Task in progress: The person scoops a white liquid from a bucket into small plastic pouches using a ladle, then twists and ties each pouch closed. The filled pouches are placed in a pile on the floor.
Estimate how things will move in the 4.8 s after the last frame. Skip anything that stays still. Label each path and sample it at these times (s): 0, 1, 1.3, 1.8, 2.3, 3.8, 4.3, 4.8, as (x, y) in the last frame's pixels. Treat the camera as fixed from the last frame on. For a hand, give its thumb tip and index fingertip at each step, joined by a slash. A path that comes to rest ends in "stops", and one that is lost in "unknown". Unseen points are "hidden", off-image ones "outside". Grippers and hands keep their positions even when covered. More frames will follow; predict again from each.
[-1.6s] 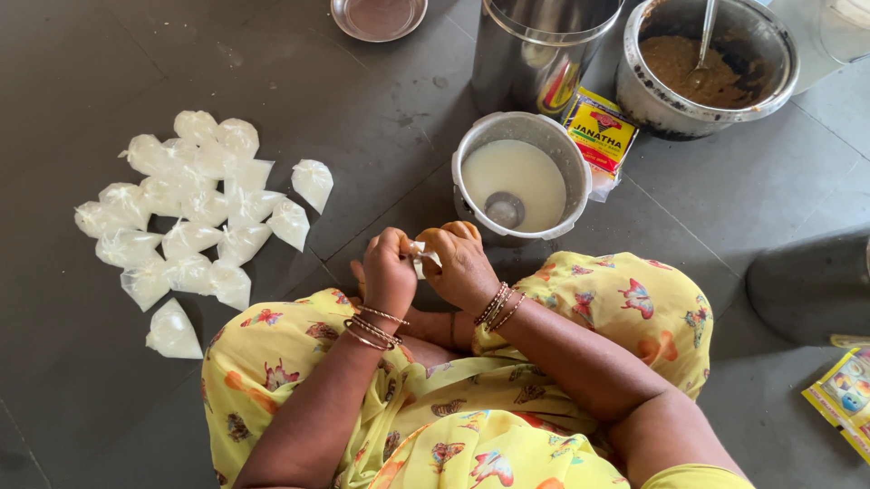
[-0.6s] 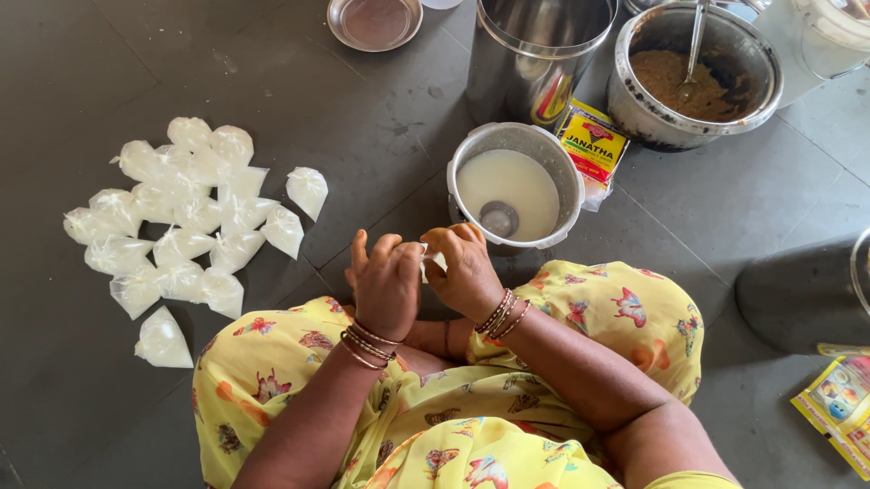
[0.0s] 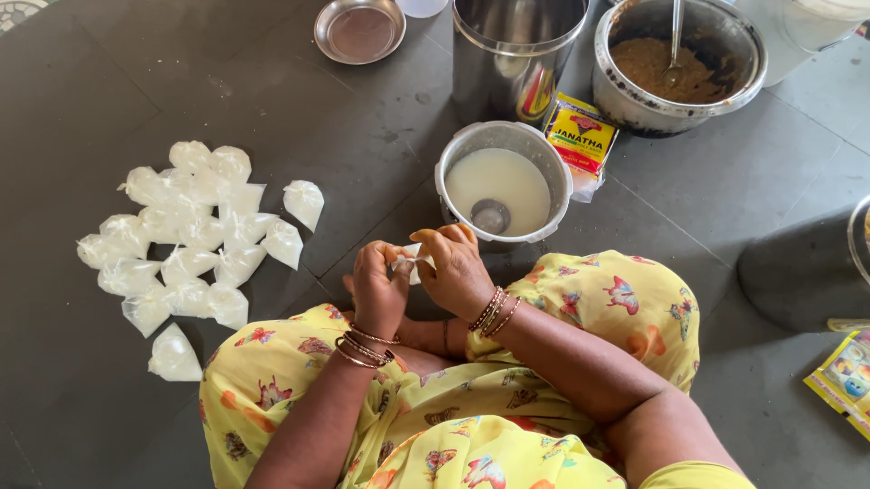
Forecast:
small plastic pouch of white liquid: (412, 262) (418, 277) (415, 267) (415, 268) (436, 280) (439, 268) (437, 270) (429, 283)
left hand: (409, 260)/(397, 259) (414, 266)/(399, 266) (403, 262)/(389, 263) (412, 258)/(398, 263) (423, 264)/(411, 262) (418, 257)/(415, 260) (427, 257)/(433, 255) (419, 270)/(422, 268)
right hand: (423, 262)/(415, 236) (429, 268)/(417, 243) (423, 261)/(417, 255) (425, 262)/(426, 258) (440, 263)/(438, 271) (450, 278)/(461, 279) (445, 267)/(448, 275) (435, 281)/(437, 282)

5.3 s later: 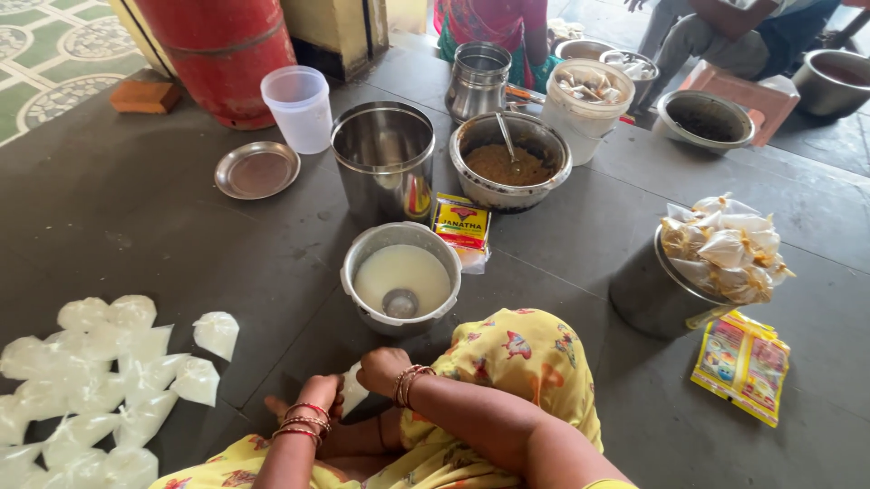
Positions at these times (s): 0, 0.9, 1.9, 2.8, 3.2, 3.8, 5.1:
small plastic pouch of white liquid: (353, 388) (348, 400) (372, 384) (349, 386) (348, 373) (361, 397) (367, 378)
left hand: (347, 368)/(348, 385) (348, 378)/(347, 374) (352, 377)/(349, 366) (339, 371)/(344, 369) (347, 368)/(353, 362) (357, 377)/(359, 365) (348, 361)/(348, 362)
right hand: (361, 373)/(368, 374) (348, 379)/(351, 371) (361, 367)/(355, 365) (359, 362)/(358, 357) (354, 369)/(354, 361) (360, 385)/(366, 382) (374, 359)/(381, 358)

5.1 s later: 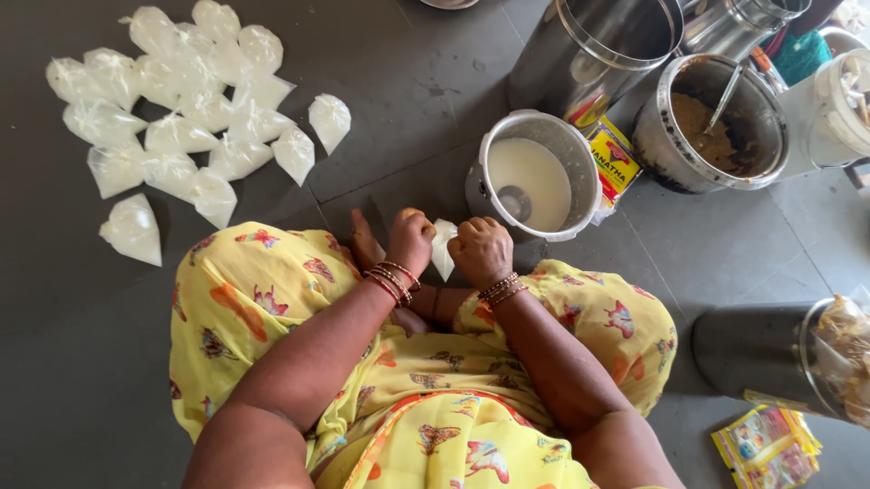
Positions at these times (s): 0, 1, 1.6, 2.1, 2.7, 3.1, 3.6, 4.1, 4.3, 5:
small plastic pouch of white liquid: (443, 249) (324, 188) (336, 173) stops
small clear plastic pouch: hidden hidden hidden hidden (508, 155) (428, 227) (434, 218) (435, 189) (434, 192) (430, 201)
left hand: (432, 223)/(431, 223) (339, 142)/(341, 139) (401, 225)/(398, 221) (410, 224)/(405, 222) (434, 193)/(424, 155) (433, 196)/(426, 183) (434, 199)/(429, 184) (424, 200)/(429, 179) (412, 191)/(408, 182) (385, 172)/(387, 161)
right hand: (459, 236)/(465, 240) (536, 196)/(538, 200) (600, 205)/(608, 200) (586, 212)/(600, 204) (499, 194)/(523, 184) (439, 216)/(443, 207) (453, 209)/(447, 204) (446, 233)/(459, 178) (451, 228)/(453, 176) (469, 218)/(467, 199)

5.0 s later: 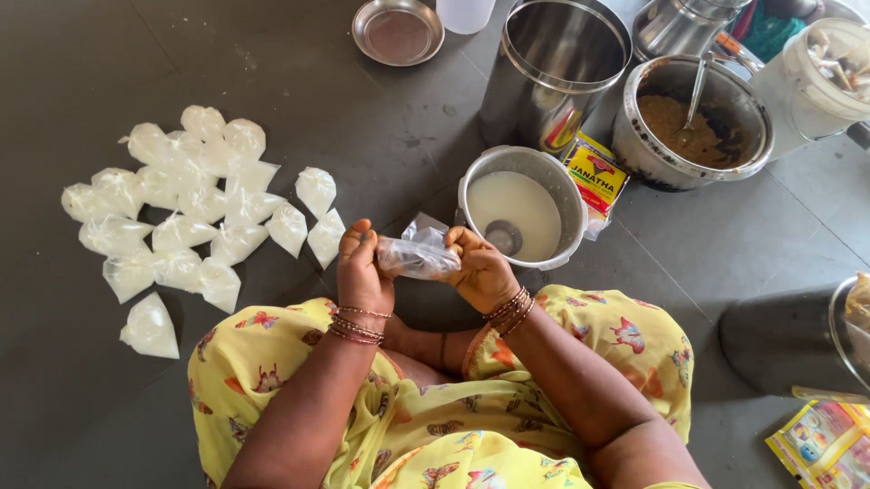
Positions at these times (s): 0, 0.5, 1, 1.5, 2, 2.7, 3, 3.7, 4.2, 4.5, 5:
small clear plastic pouch: (419, 251) (435, 226) (471, 237) (426, 206) (426, 207) (435, 208) (437, 202) (445, 163) (514, 184) (513, 181) (470, 180)
small steel ladle: (502, 238) (502, 238) (499, 244) (497, 249) (521, 212) (534, 215) (512, 235) (523, 184) (554, 191) (550, 175) (539, 190)
left hand: (372, 232)/(372, 220) (415, 259)/(422, 233) (466, 308)/(480, 270) (416, 212)/(416, 194) (412, 215)/(413, 192) (420, 219)/(425, 198) (420, 218)/(426, 186) (459, 178)/(459, 155) (522, 206)/(533, 166) (525, 204)/(521, 158) (462, 191)/(458, 145)
right hand: (459, 261)/(453, 244) (466, 246)/(454, 223) (553, 277)/(538, 262) (513, 242)/(519, 236) (538, 205)/(541, 196) (542, 208)/(548, 200) (517, 227)/(511, 217) (544, 189)/(540, 180) (570, 179)/(574, 177) (552, 180)/(558, 173) (558, 187)/(560, 188)

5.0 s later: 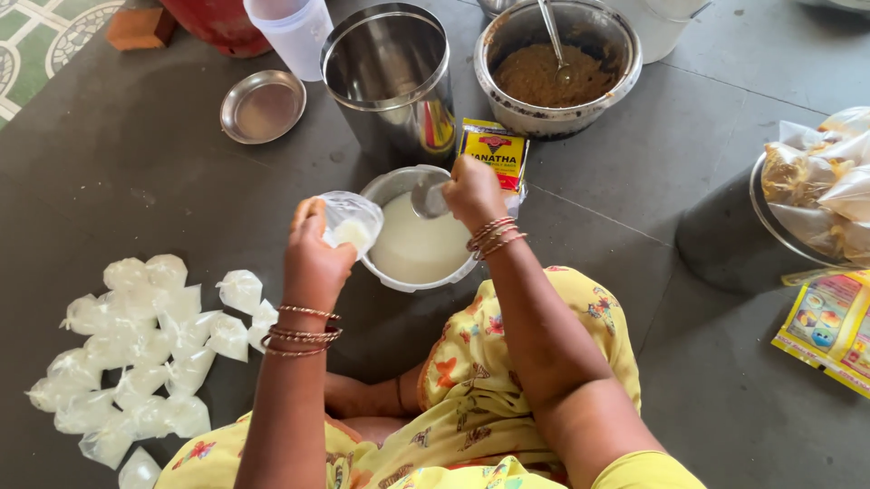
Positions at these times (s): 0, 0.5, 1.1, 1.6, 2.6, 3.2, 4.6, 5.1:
small clear plastic pouch: (348, 227) (326, 242) (375, 235) (383, 221) (354, 321) (362, 321) (361, 313) (350, 314)
small steel ladle: (431, 197) (414, 231) (413, 175) (380, 190) (420, 241) stops
left hand: (343, 242)/(320, 200) (315, 257)/(291, 217) (369, 248)/(351, 210) (391, 235)/(381, 205) (350, 338)/(336, 301) (340, 327)/(343, 298) (331, 306)/(331, 303) (317, 313)/(318, 311)
right hand: (450, 185)/(453, 184) (430, 214)/(427, 216) (437, 169)/(435, 166) (404, 192)/(411, 189) (365, 323)/(366, 301) (367, 301)/(364, 299) (383, 287)/(379, 285) (380, 294)/(376, 291)

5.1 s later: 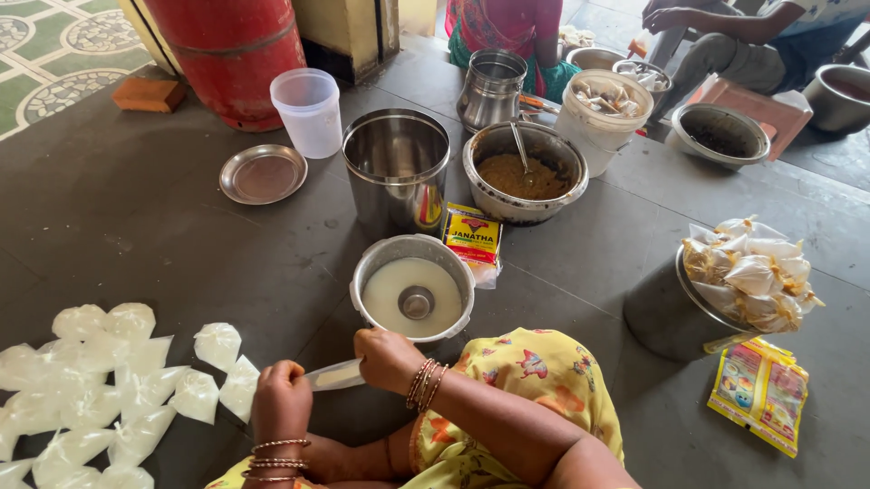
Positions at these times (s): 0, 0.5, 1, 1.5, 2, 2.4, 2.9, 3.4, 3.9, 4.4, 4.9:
small clear plastic pouch: (336, 376) (341, 382) (346, 393) (336, 373) (341, 381) (339, 378) (342, 370) (334, 382) (350, 392) (358, 378) (369, 404)
left hand: (300, 376)/(300, 374) (300, 378)/(301, 372) (303, 379)/(309, 371) (310, 378)/(312, 364) (316, 377)/(320, 370) (319, 378)/(315, 363) (311, 365)/(314, 365) (315, 366)/(312, 379) (315, 361)/(321, 379) (329, 358)/(318, 366) (335, 390)/(336, 416)
right hand: (370, 355)/(366, 353) (371, 358)/(363, 358) (364, 357)/(359, 356) (365, 353)/(358, 348) (373, 362)/(372, 355) (370, 367)/(364, 358) (376, 351)/(367, 349) (359, 367)/(359, 365) (360, 370)/(365, 373) (381, 357)/(380, 363) (392, 381)/(395, 390)

